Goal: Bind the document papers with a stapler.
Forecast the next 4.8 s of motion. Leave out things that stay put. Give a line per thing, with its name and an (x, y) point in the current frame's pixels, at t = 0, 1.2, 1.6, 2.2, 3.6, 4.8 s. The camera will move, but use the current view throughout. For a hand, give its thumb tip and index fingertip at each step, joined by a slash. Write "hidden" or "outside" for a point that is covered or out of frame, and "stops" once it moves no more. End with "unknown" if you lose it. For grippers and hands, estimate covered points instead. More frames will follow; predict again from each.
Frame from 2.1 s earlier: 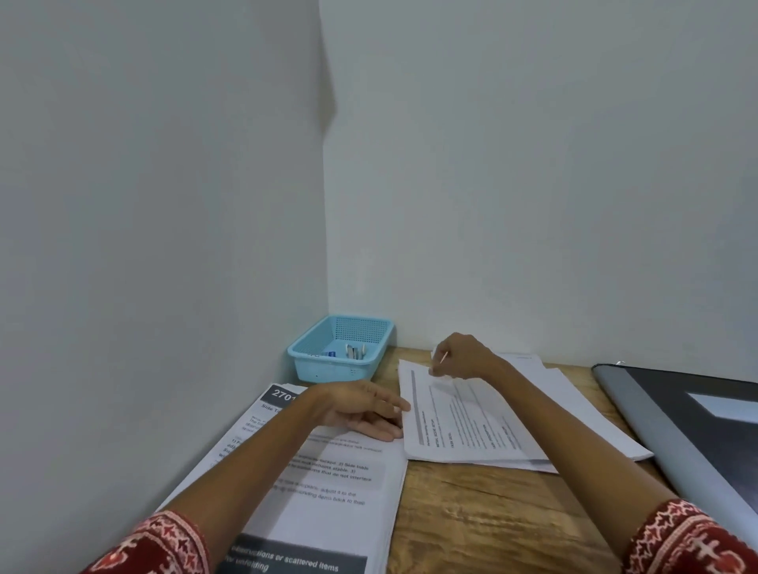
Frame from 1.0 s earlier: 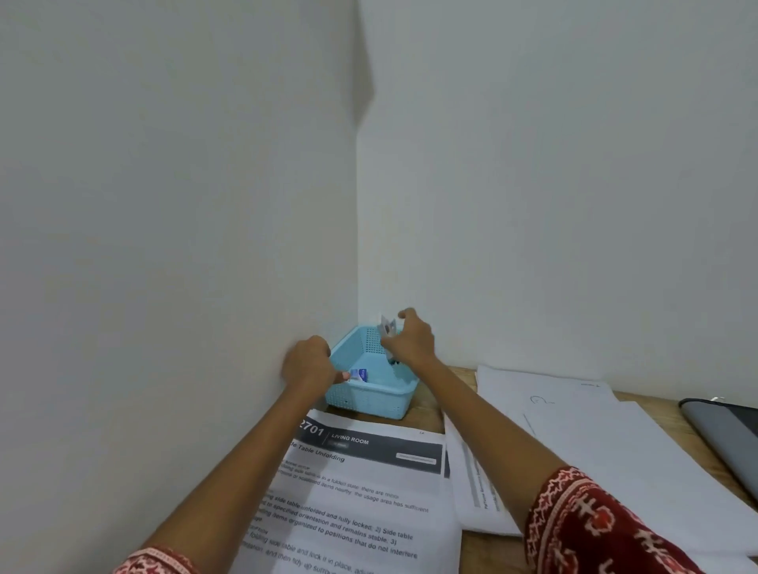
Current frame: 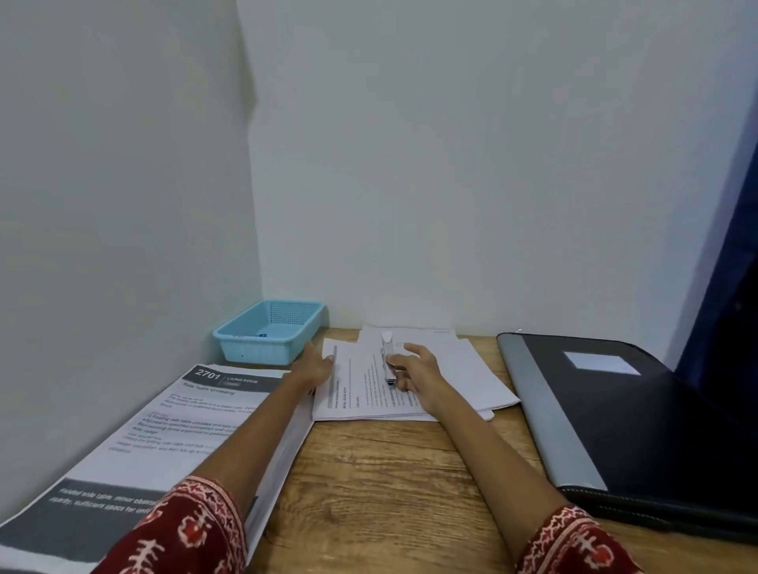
small white and metal stapler: (388, 360) (464, 389) (464, 389) (464, 389) (464, 389) hidden
white sheets with printed text: (385, 385) (362, 298) (372, 349) (374, 363) (382, 298) (398, 309)
left hand: (330, 356)/(305, 342) (283, 294)/(286, 299) (283, 352)/(291, 353) (304, 342)/(298, 338) (334, 281)/(328, 283) (362, 354)/(368, 355)
right hand: (387, 362)/(402, 349) (447, 288)/(451, 304) (438, 361)/(442, 348) (441, 355)/(450, 333) (410, 313)/(425, 295) (401, 334)/(406, 329)

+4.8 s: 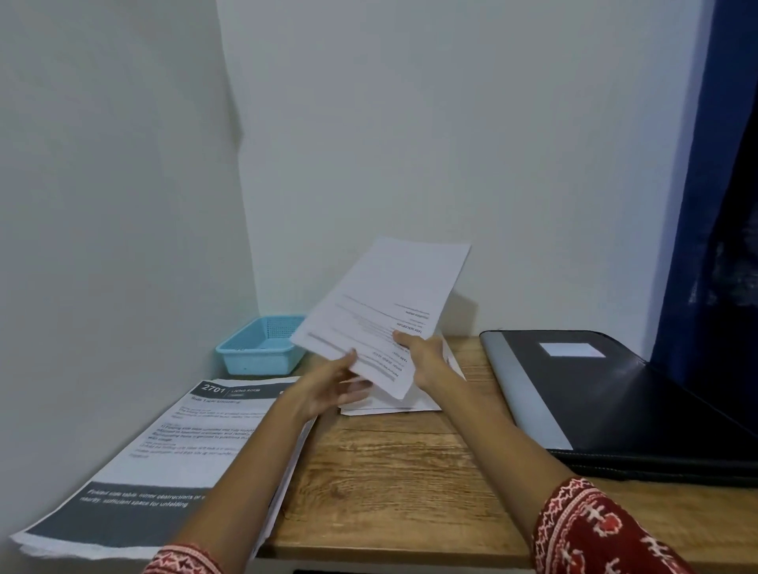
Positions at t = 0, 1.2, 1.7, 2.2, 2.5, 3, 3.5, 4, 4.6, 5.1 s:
small white and metal stapler: hidden (384, 371) (376, 389) (374, 389) (378, 390) (376, 389) (410, 378) (424, 383) stops
white sheets with printed text: (385, 310) (334, 294) (336, 292) (323, 293) (306, 345) (310, 345) (317, 342) (377, 272) (532, 376) (575, 398)
left hand: (356, 354)/(361, 355) (319, 356)/(309, 354) (322, 356)/(310, 356) (321, 356)/(310, 357) (367, 365)/(367, 370) (355, 354)/(360, 366) (341, 358)/(339, 355) (362, 200)/(360, 211) (434, 289)/(424, 294) (516, 388)/(507, 387)
right hand: (390, 335)/(394, 330) (386, 370)/(382, 370) (377, 387)/(368, 389) (378, 389)/(369, 384) (378, 389)/(369, 384) (377, 386)/(371, 384) (409, 365)/(414, 360) (426, 265)/(454, 237) (556, 315)/(547, 298) (595, 364)/(598, 337)

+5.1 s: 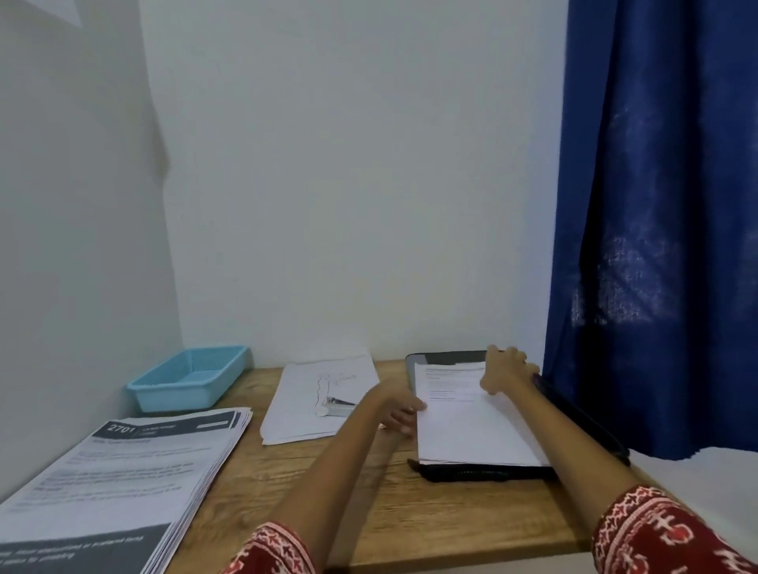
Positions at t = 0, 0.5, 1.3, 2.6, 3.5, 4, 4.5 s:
small white and metal stapler: (336, 408) (342, 410) (401, 395) (401, 395) (401, 395) hidden hidden
white sheets with printed text: (474, 414) (500, 414) stops
white sheets with figure drawing: (322, 396) (317, 395) (292, 351) (288, 334) (285, 361) (290, 359) (254, 329)
left hand: (422, 409)/(416, 409) (284, 393)/(276, 389) (261, 358)/(252, 354) (256, 327)/(249, 337) (235, 394)/(232, 378) (254, 396)/(243, 386) (245, 389)/(244, 391)
right hand: (491, 382)/(495, 359) (321, 403)/(335, 385) (364, 347)/(368, 354) (337, 342)/(344, 345) (343, 358)/(348, 339) (346, 363)/(354, 354) (370, 384)/(386, 369)

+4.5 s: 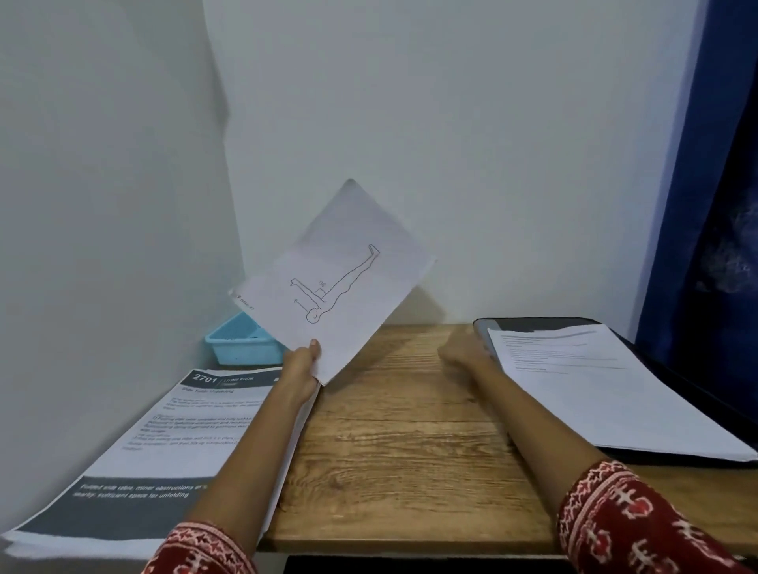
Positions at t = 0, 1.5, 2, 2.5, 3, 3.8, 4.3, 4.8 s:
small white and metal stapler: hidden (349, 383) (358, 380) (365, 379) (404, 370) (429, 372) stops
white sheets with figure drawing: (334, 284) (311, 275) (319, 279) (314, 328) (316, 333) (408, 271) (482, 280) (558, 370)
left hand: (320, 345)/(317, 347) (313, 334)/(309, 341) (327, 328)/(336, 330) (351, 345)/(349, 336) (337, 343)/(334, 336) (376, 175)/(382, 175) (447, 266)/(421, 250) (525, 380)/(510, 362)
right hand: (447, 346)/(462, 331) (340, 372)/(336, 372) (347, 369)/(342, 368) (350, 368)/(347, 369) (412, 356)/(414, 353) (451, 258)/(473, 251) (557, 270)/(548, 265) (636, 365)/(646, 351)

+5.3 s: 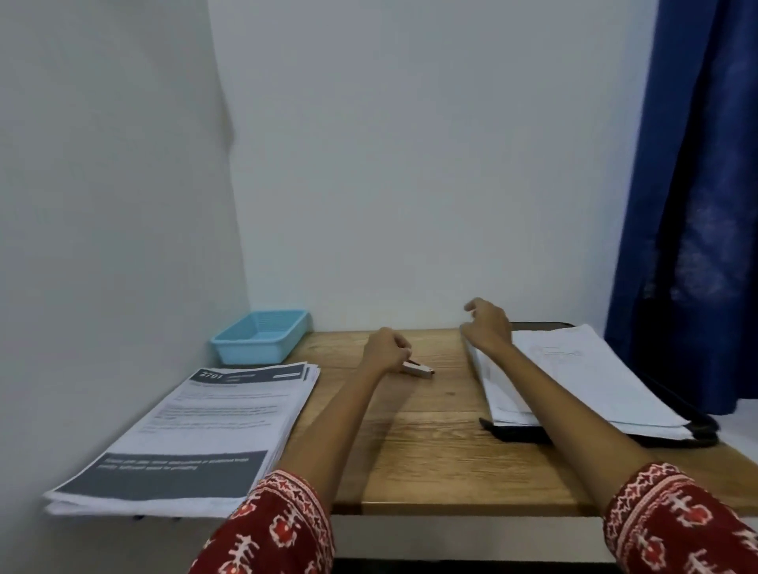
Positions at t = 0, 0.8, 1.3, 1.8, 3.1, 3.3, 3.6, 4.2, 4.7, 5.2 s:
printed sheets with dark bands marked 2701: (207, 428) (227, 436) (273, 423) (324, 341) (340, 310) (349, 320) (367, 335) (376, 324) (363, 320) (369, 323)
left hand: (406, 352)/(410, 352) (189, 395)/(190, 385) (210, 386)/(193, 387) (273, 306)/(278, 311) (330, 335)/(338, 339) (316, 351)/(307, 337) (294, 363)/(296, 345) (325, 343)/(318, 341) (287, 317)/(295, 320) (306, 245)/(297, 241)
right hand: (470, 326)/(469, 306) (296, 371)/(306, 368) (339, 372)/(342, 366) (352, 311)/(353, 313) (377, 351)/(376, 343) (402, 346)/(410, 337) (427, 341)/(436, 327) (419, 344)/(440, 332) (427, 299)/(478, 260) (402, 278)/(400, 269)

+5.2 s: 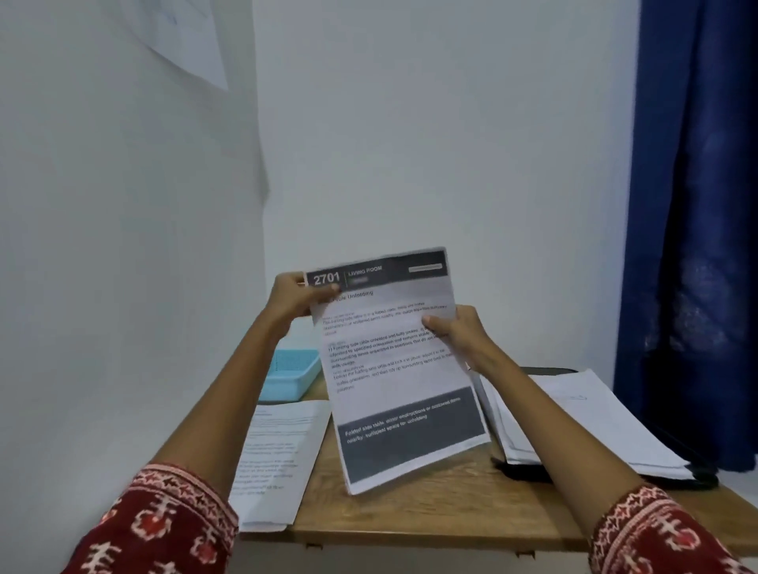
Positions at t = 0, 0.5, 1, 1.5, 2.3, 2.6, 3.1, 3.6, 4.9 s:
small white and metal stapler: hidden hidden hidden hidden hidden hidden (416, 404) (368, 410) (361, 415)
printed sheets with dark bands marked 2701: (394, 361) (394, 356) (389, 356) (374, 347) (391, 378) (382, 369) (334, 355) (316, 350) (314, 371)
left hand: (340, 291)/(332, 286) (365, 326)/(364, 328) (352, 357)/(352, 356) (359, 374)/(341, 373) (339, 402)/(336, 394) (328, 395)/(328, 395) (318, 389)/(321, 389) (317, 381)/(314, 382) (353, 387)/(354, 386)
right hand: (422, 321)/(420, 314) (425, 348)/(428, 343) (418, 358)/(422, 358) (418, 373)/(430, 365) (439, 390)/(455, 375) (438, 364)/(451, 362) (415, 409)/(430, 396) (365, 405)/(362, 408) (358, 412)/(351, 409)

